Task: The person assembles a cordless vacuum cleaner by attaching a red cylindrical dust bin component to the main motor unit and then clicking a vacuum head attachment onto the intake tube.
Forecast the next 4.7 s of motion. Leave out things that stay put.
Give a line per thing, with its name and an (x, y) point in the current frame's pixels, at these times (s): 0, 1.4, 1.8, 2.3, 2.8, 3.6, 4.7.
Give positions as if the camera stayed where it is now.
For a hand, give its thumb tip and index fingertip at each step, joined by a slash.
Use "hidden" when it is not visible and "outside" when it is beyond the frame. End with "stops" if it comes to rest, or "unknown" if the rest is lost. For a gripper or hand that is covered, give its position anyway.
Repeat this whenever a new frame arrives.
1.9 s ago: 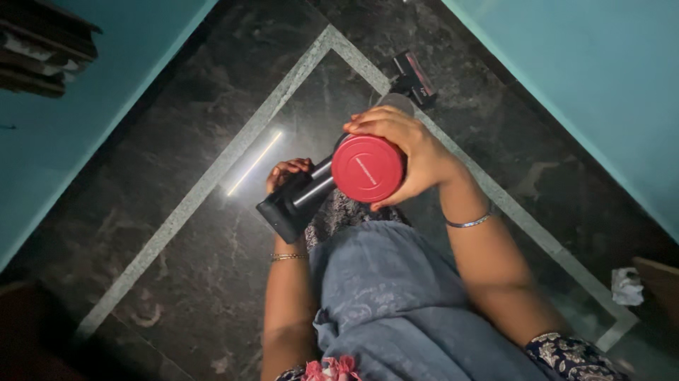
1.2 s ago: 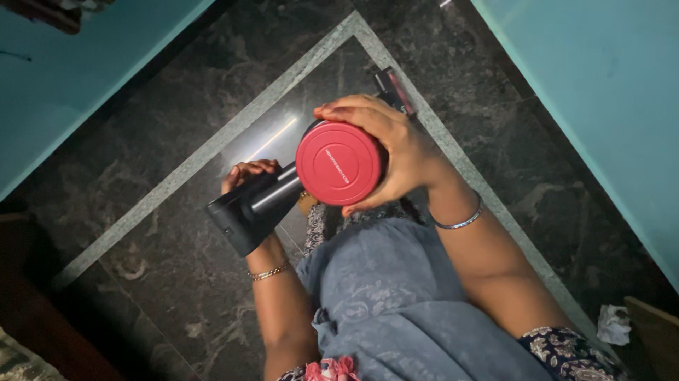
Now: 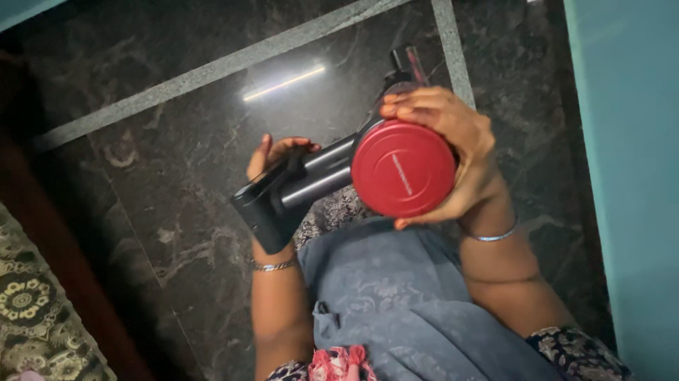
red and black cordless stick vacuum: (380, 169) (152, 297) (158, 289) (243, 205) (231, 205) (189, 320) (314, 240)
left hand: (261, 141)/(300, 143) (91, 285)/(125, 283) (107, 283)/(135, 281) (201, 206)/(216, 209) (187, 211)/(202, 213) (140, 313)/(160, 312) (272, 246)/(292, 233)
right hand: (391, 228)/(402, 116) (126, 370)/(62, 309) (134, 355)/(70, 294) (234, 261)/(180, 191) (230, 259)/(182, 187) outside/(118, 354) (304, 296)/(283, 261)

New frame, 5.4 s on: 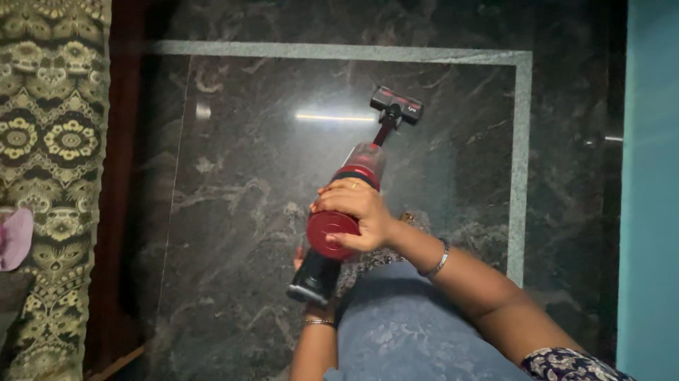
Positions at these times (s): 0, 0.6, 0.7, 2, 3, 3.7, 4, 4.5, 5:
red and black cordless stick vacuum: (343, 206) (314, 216) (320, 208) (318, 169) (284, 164) (283, 93) (283, 81) (246, 81) (157, 103)
left hand: (303, 238)/(327, 225) (264, 264)/(290, 242) (273, 261)/(299, 235) (280, 228)/(297, 210) (241, 208)/(257, 197) (257, 155)/(274, 143) (256, 143)/(273, 131) (204, 127)/(222, 119) (126, 152)/(143, 143)
right hand: (330, 240)/(321, 210) (305, 254)/(292, 234) (314, 242)/(299, 227) (318, 121)/(303, 122) (269, 124)/(257, 114) (269, 25)/(257, 18) (270, 12)/(258, 3) (238, 26)/(228, 13) (117, 46)/(111, 30)

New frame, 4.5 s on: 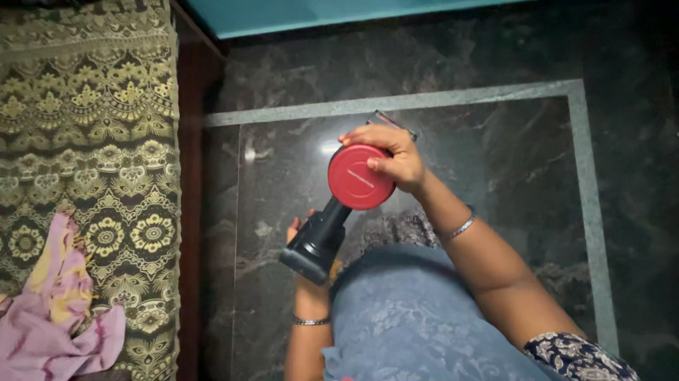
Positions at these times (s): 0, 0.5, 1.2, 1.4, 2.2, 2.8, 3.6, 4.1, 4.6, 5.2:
red and black cordless stick vacuum: (350, 190) (269, 225) (265, 217) (276, 204) (253, 172) (302, 139) (312, 148) (279, 141) (275, 177) (301, 220)
left hand: (296, 225)/(314, 216) (227, 261)/(242, 250) (209, 294)/(229, 255) (227, 279)/(265, 252) (202, 235)/(239, 224) (239, 204)/(275, 197) (290, 243)/(279, 187) (275, 229)/(266, 193) (278, 296)/(268, 246) (304, 363)/(290, 293)
right hand: (370, 166)/(351, 148) (263, 205)/(247, 183) (258, 191)/(234, 178) (275, 174)/(253, 164) (255, 123)/(255, 110) (291, 155)/(285, 155) (303, 156)/(302, 162) (264, 152)/(266, 159) (259, 198)/(265, 203) (284, 239)/(289, 245)

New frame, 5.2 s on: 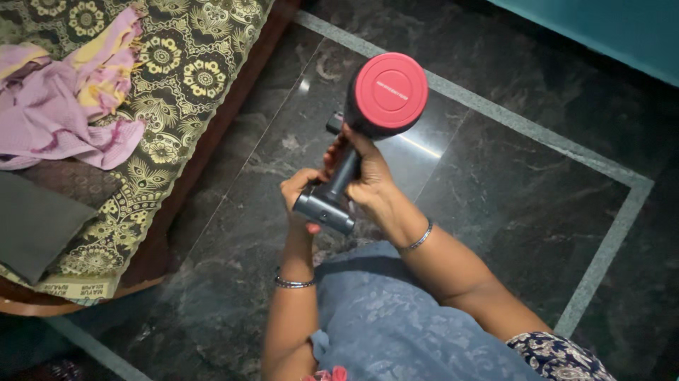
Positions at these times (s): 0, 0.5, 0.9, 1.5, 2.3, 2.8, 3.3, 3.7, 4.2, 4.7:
red and black cordless stick vacuum: (377, 116) (355, 120) (336, 139) (335, 165) (337, 235) (316, 241) (251, 248) (230, 246) (227, 242) (136, 296)
left hand: (314, 232)/(322, 179) (282, 222)/(302, 177) (260, 224)/(287, 179) (266, 245)/(288, 199) (268, 339)/(284, 275) (251, 328)/(263, 272) (174, 332)/(210, 279) (152, 335)/(194, 275) (141, 335)/(186, 278) outside/(128, 315)
right hand: (348, 127)/(345, 137) (330, 126)/(326, 134) (320, 143)/(317, 149) (320, 165)/(316, 175) (320, 234)/(313, 241) (307, 235)/(303, 237) (243, 247)/(241, 250) (213, 246)/(213, 248) (249, 270)/(253, 249) (148, 341)/(110, 261)

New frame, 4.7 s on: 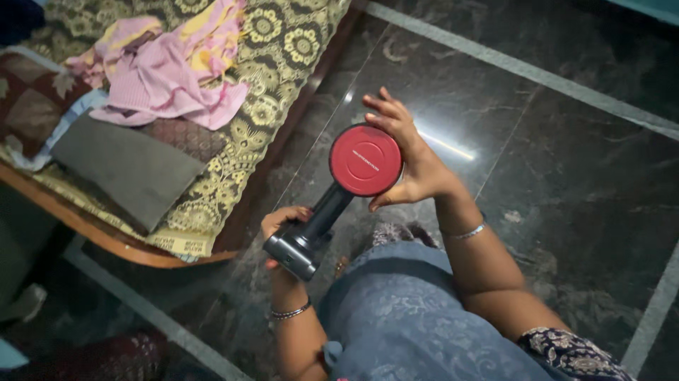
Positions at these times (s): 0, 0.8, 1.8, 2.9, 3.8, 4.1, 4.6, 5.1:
red and black cordless stick vacuum: (352, 175) (335, 190) (376, 184) (325, 230) (304, 247) (301, 249) (337, 216) (358, 199)
left hand: (275, 275)/(306, 219) (252, 275)/(296, 225) (284, 265)/(323, 220) (218, 349)/(269, 278) (190, 353)/(255, 289) (197, 345)/(255, 284) (228, 297)/(277, 247) (244, 274)/(289, 231)
right hand: (372, 213)/(368, 115) (350, 214)/(342, 137) (392, 215)/(390, 138) (346, 265)/(324, 181) (325, 284)/(301, 199) (317, 283)/(295, 206) (357, 245)/(341, 168) (375, 231)/(368, 151)

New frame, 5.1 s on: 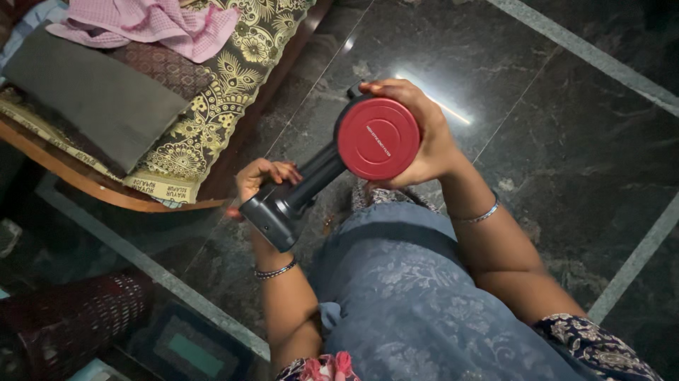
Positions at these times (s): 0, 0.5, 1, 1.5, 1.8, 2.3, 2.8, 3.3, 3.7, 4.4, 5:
red and black cordless stick vacuum: (359, 150) (351, 153) (380, 139) (358, 152) (336, 156) (317, 179) (346, 189) (437, 159) (477, 149) (469, 167) (296, 269)
left hand: (228, 224)/(279, 181) (235, 225)/(284, 183) (264, 200)/(307, 165) (242, 217)/(291, 177) (203, 231)/(262, 186) (191, 247)/(248, 204) (214, 220)/(272, 202) (304, 171)/(344, 172) (365, 159)/(386, 166) (365, 191)/(383, 193) (207, 274)/(237, 277)
right hand: (375, 187)/(378, 93) (367, 186)/(363, 100) (392, 173)/(395, 86) (370, 189)/(371, 101) (352, 200)/(351, 105) (335, 218)/(321, 126) (367, 222)/(360, 146) (457, 196)/(467, 115) (502, 182)/(513, 103) (503, 205)/(504, 130) (314, 314)/(292, 244)

